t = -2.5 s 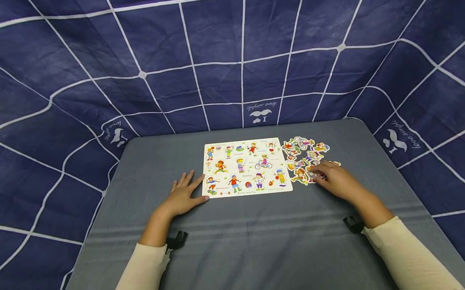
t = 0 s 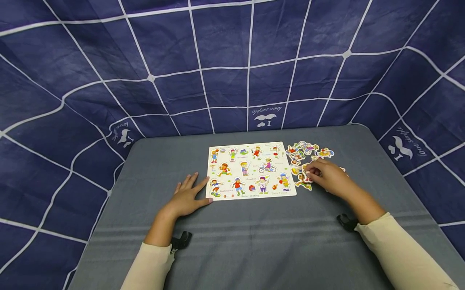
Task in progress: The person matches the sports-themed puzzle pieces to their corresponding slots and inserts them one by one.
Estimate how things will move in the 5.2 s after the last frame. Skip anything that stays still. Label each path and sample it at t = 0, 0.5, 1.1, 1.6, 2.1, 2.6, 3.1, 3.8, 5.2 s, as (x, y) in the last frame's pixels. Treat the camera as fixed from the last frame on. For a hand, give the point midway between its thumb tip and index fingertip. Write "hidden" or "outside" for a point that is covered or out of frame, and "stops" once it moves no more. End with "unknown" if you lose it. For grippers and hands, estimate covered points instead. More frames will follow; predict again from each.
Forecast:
ball-playing child puzzle piece: (308, 173) (296, 167) (279, 160) (265, 156) (250, 155) (240, 153) (229, 154) (216, 156) (214, 157)
right hand: (307, 174) (295, 167) (278, 161) (263, 157) (247, 155) (236, 153) (224, 154) (213, 156) (210, 156)

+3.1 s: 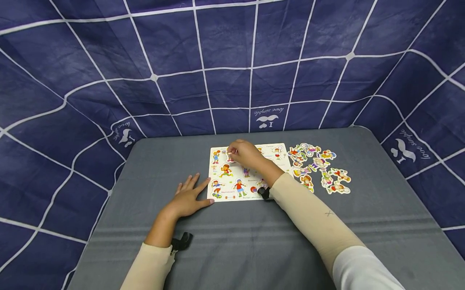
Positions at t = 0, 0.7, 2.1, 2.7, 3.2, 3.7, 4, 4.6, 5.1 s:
ball-playing child puzzle piece: (231, 155) (218, 156) stops
right hand: (226, 154) (215, 157) (211, 157) (214, 150) (220, 148) (227, 146) (234, 147) (255, 152) (272, 154)

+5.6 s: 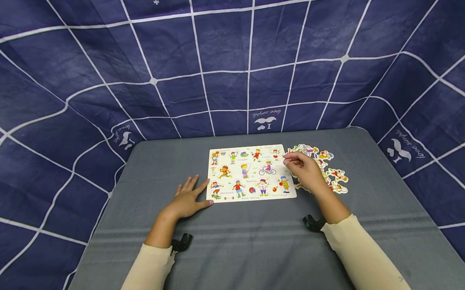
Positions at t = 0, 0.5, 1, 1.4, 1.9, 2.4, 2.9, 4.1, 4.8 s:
running child puzzle piece: (304, 183) (304, 183) (304, 183) (304, 183) (303, 183) (303, 182) (303, 180) (289, 175) (275, 173)
right hand: (283, 160) (296, 167) (303, 179) (304, 182) (304, 184) (305, 183) (305, 180) (291, 176) (278, 173)

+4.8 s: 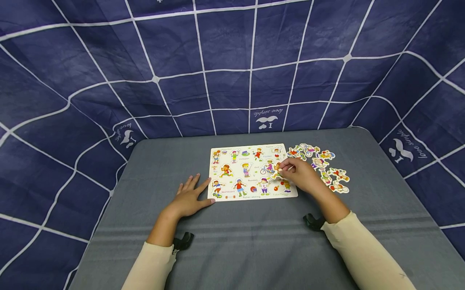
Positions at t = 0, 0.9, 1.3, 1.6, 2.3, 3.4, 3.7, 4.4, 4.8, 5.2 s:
running child puzzle piece: (277, 172) (259, 170) (249, 169) (243, 169) (233, 168) (226, 170) stops
right hand: (279, 172) (259, 171) (249, 169) (242, 168) (230, 168) (224, 171) (224, 171) (223, 172) (222, 170) (225, 165)

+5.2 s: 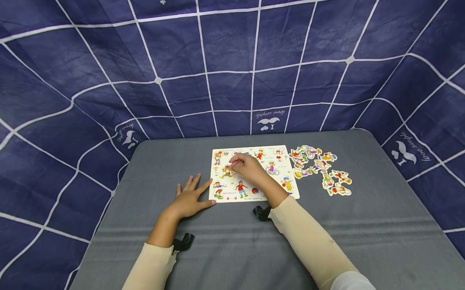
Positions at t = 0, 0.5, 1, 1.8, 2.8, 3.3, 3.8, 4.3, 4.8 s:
right hand: (227, 166) (237, 162) (245, 161) (270, 161) (296, 159) (300, 160) (301, 170) stops

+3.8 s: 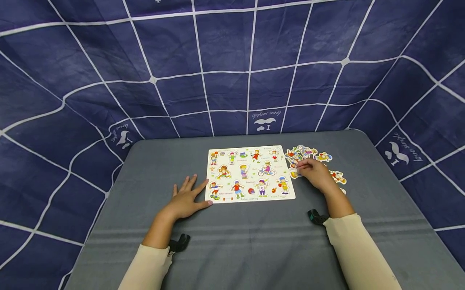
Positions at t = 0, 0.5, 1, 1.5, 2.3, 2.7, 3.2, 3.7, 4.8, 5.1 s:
blond golfer puzzle piece: (299, 173) (299, 173) (299, 173) (299, 173) (298, 170) (297, 169) (292, 169) (284, 171) (266, 167) (259, 167)
right hand: (297, 170) (298, 173) (298, 173) (298, 173) (298, 171) (297, 171) (292, 171) (284, 171) (263, 167) (256, 166)

